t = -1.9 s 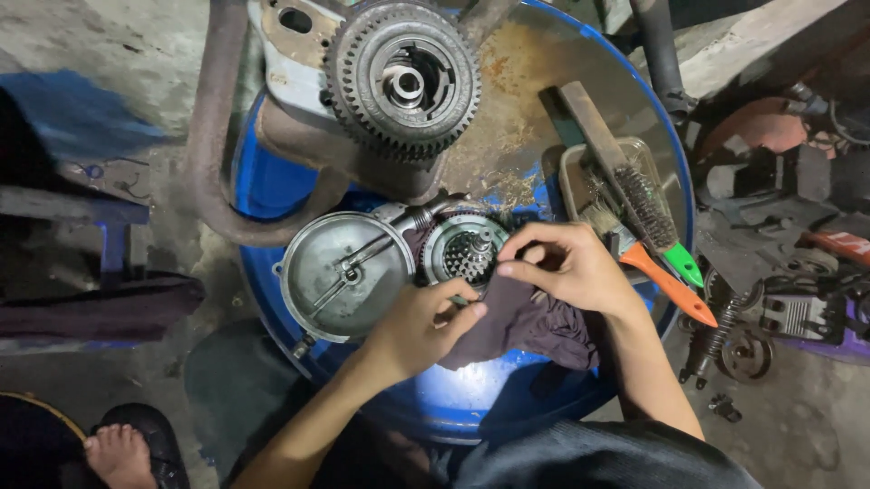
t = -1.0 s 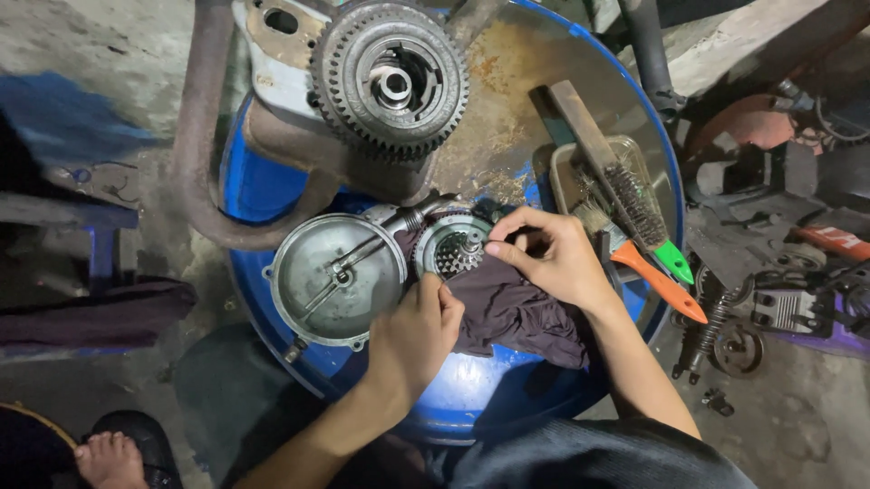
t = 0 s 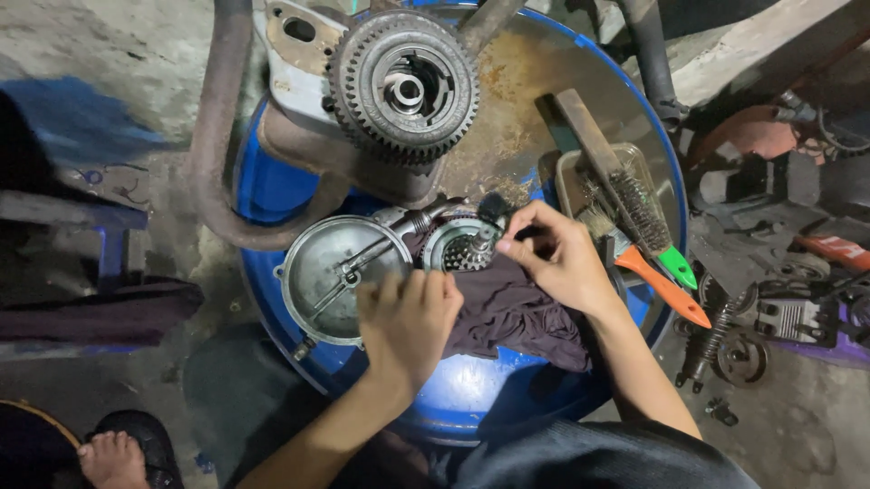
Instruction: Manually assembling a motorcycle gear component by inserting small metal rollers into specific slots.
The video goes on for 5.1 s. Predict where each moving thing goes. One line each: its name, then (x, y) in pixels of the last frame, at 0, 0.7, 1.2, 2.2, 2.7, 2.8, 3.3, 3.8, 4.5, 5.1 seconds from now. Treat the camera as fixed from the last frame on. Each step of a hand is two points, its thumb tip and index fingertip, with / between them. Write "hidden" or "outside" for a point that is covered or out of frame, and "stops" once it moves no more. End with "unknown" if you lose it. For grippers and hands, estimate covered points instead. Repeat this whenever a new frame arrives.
left hand: (443, 271)/(436, 299) (442, 265)/(431, 283) (425, 260)/(419, 274) (435, 273)/(423, 279) (463, 289)/(468, 281) (467, 287)/(471, 281) (458, 287)/(452, 278) (456, 270)/(449, 265) stops
right hand: (497, 245)/(505, 233) (502, 247)/(511, 232) (497, 264)/(503, 244) (501, 259)/(517, 245) (497, 266)/(500, 248) (497, 272)/(500, 250) (498, 281)/(499, 264) (493, 269)/(496, 273) (494, 267)/(498, 271) (493, 285)/(493, 272)

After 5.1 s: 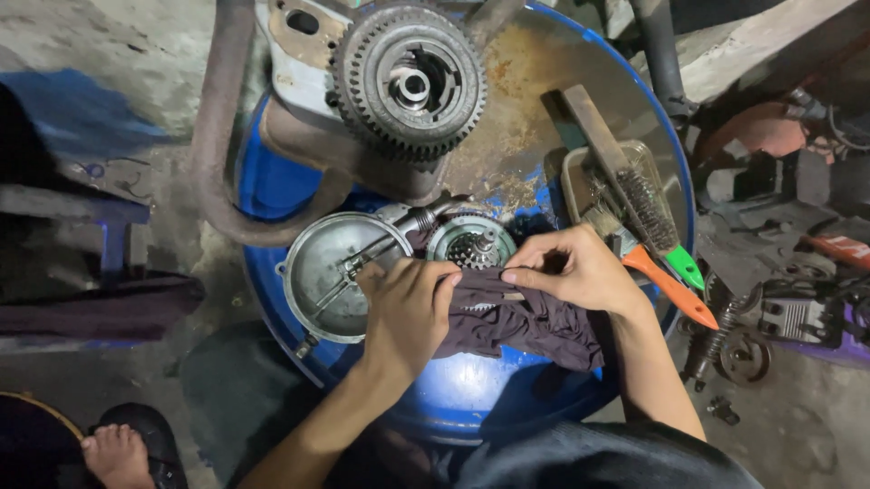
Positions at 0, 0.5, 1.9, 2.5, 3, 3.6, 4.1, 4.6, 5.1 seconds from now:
dark purple rag: (514, 316) (517, 317) (509, 316) (537, 322) (538, 305) (495, 322) (477, 312) (472, 304) (487, 297)
left hand: (459, 275)/(456, 270) (456, 272)/(451, 272) (461, 274)/(456, 280) (493, 290)/(479, 304) (493, 282)/(483, 301) (413, 257)/(410, 263) (435, 195)/(442, 211) (450, 245)/(450, 231) (456, 260)/(442, 266)
right hand: (498, 285)/(497, 272) (500, 275)/(502, 271) (501, 236)/(504, 231) (480, 220)/(483, 211) (473, 190)/(482, 183) (503, 265)/(503, 254) (483, 285)/(491, 288) (481, 276)/(492, 281) (508, 243)/(515, 259)

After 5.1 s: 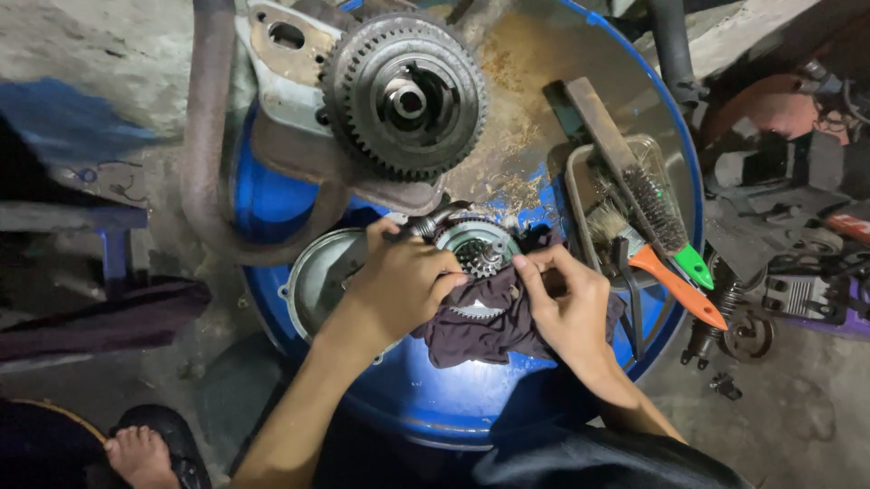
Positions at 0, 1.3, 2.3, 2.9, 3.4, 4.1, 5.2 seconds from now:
left hand: (462, 275)/(448, 280) (463, 268)/(448, 280) (441, 269)/(432, 281) (463, 276)/(455, 290) (468, 282)/(459, 293) (453, 278)/(446, 289) (441, 251)/(431, 271)
right hand: (515, 258)/(522, 274) (523, 266)/(534, 288) (505, 278)/(519, 293) (530, 257)/(537, 270) (540, 254)/(543, 268) (521, 268)/(522, 266) (505, 284)/(509, 282)

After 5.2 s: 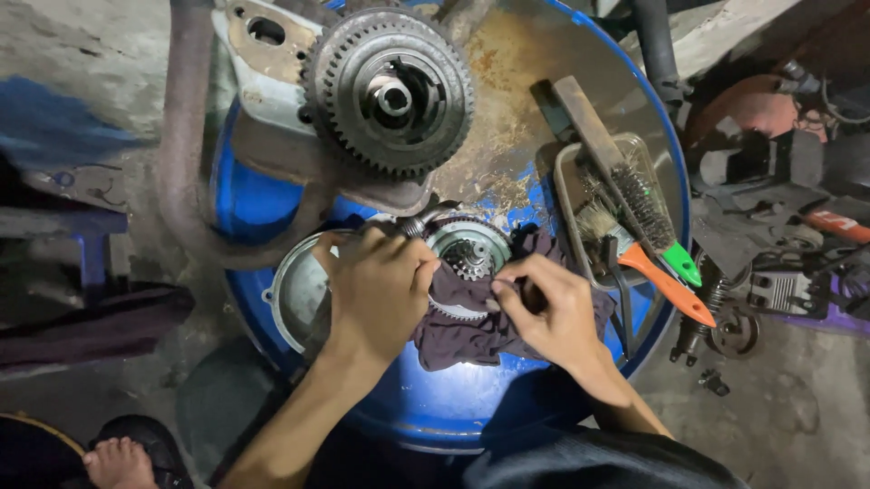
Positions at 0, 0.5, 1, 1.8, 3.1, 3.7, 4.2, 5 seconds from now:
dark purple rag: (476, 321) (471, 326) (480, 330) (503, 326) (494, 313) stops
left hand: (428, 252)/(419, 273) (440, 239)/(430, 248) (438, 284)/(443, 273) (470, 305)/(458, 312) (468, 291)/(446, 288) (454, 273)/(433, 285) stops
right hand: (494, 284)/(498, 282) (483, 291)/(489, 294) (501, 297)/(502, 314) (507, 275)/(509, 288) (517, 247)/(516, 260) (528, 245)/(523, 263) (527, 249)/(524, 263) (534, 246)/(527, 264)

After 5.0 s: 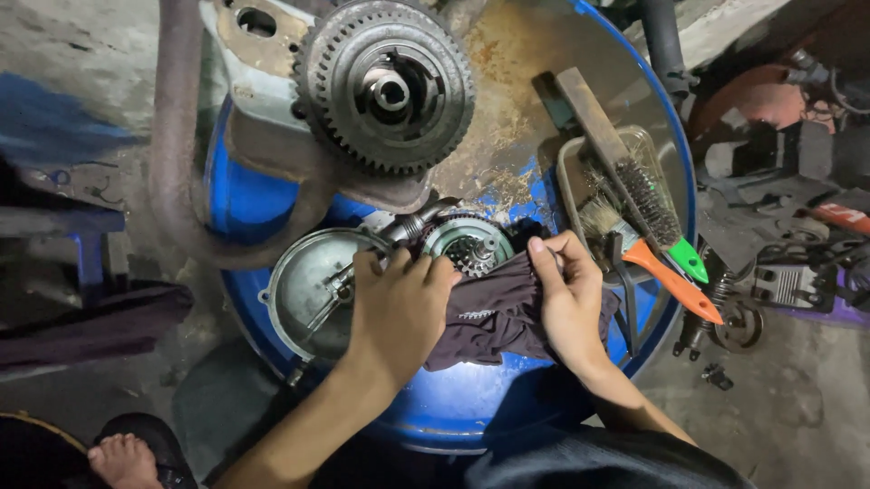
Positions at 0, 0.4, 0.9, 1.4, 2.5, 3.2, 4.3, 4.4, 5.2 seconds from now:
left hand: (458, 268)/(437, 285) (442, 255)/(423, 273) (446, 266)/(426, 276) (446, 270)/(430, 278) (449, 296)/(441, 321) (462, 291)/(441, 314) (422, 277)/(430, 309) (429, 270)/(424, 302) (434, 276)/(418, 284)
right hand: (536, 244)/(529, 262) (514, 254)/(515, 270) (522, 251)/(522, 267) (526, 250)/(524, 264) (502, 282)/(523, 289) (496, 279)/(522, 280) (511, 260)/(518, 263) (503, 269)/(514, 270) (507, 268)/(516, 266)

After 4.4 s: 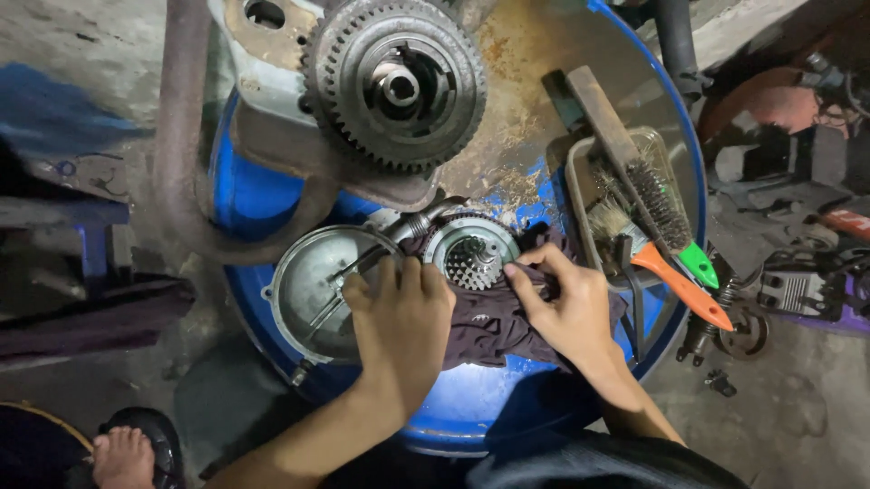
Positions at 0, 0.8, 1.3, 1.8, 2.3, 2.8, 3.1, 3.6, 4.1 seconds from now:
dark purple rag: (495, 323) (491, 321) (487, 323) (488, 321) (472, 327) (486, 322) (489, 320) (493, 320) (487, 325)
left hand: (434, 269)/(429, 302) (440, 276)/(423, 283) (432, 268)/(417, 282) (443, 269)/(431, 277) (434, 232)/(426, 255) (445, 265)/(424, 273) (451, 274)/(427, 277) (450, 293)/(434, 294) (439, 312)/(428, 306)
right hand: (510, 270)/(521, 271) (514, 269)/(523, 267) (507, 278)/(516, 276) (526, 269)/(535, 273) (489, 312)/(498, 312) (529, 270)/(536, 274) (534, 265)/(538, 271) (533, 266)/(540, 272) (522, 284)/(534, 286)

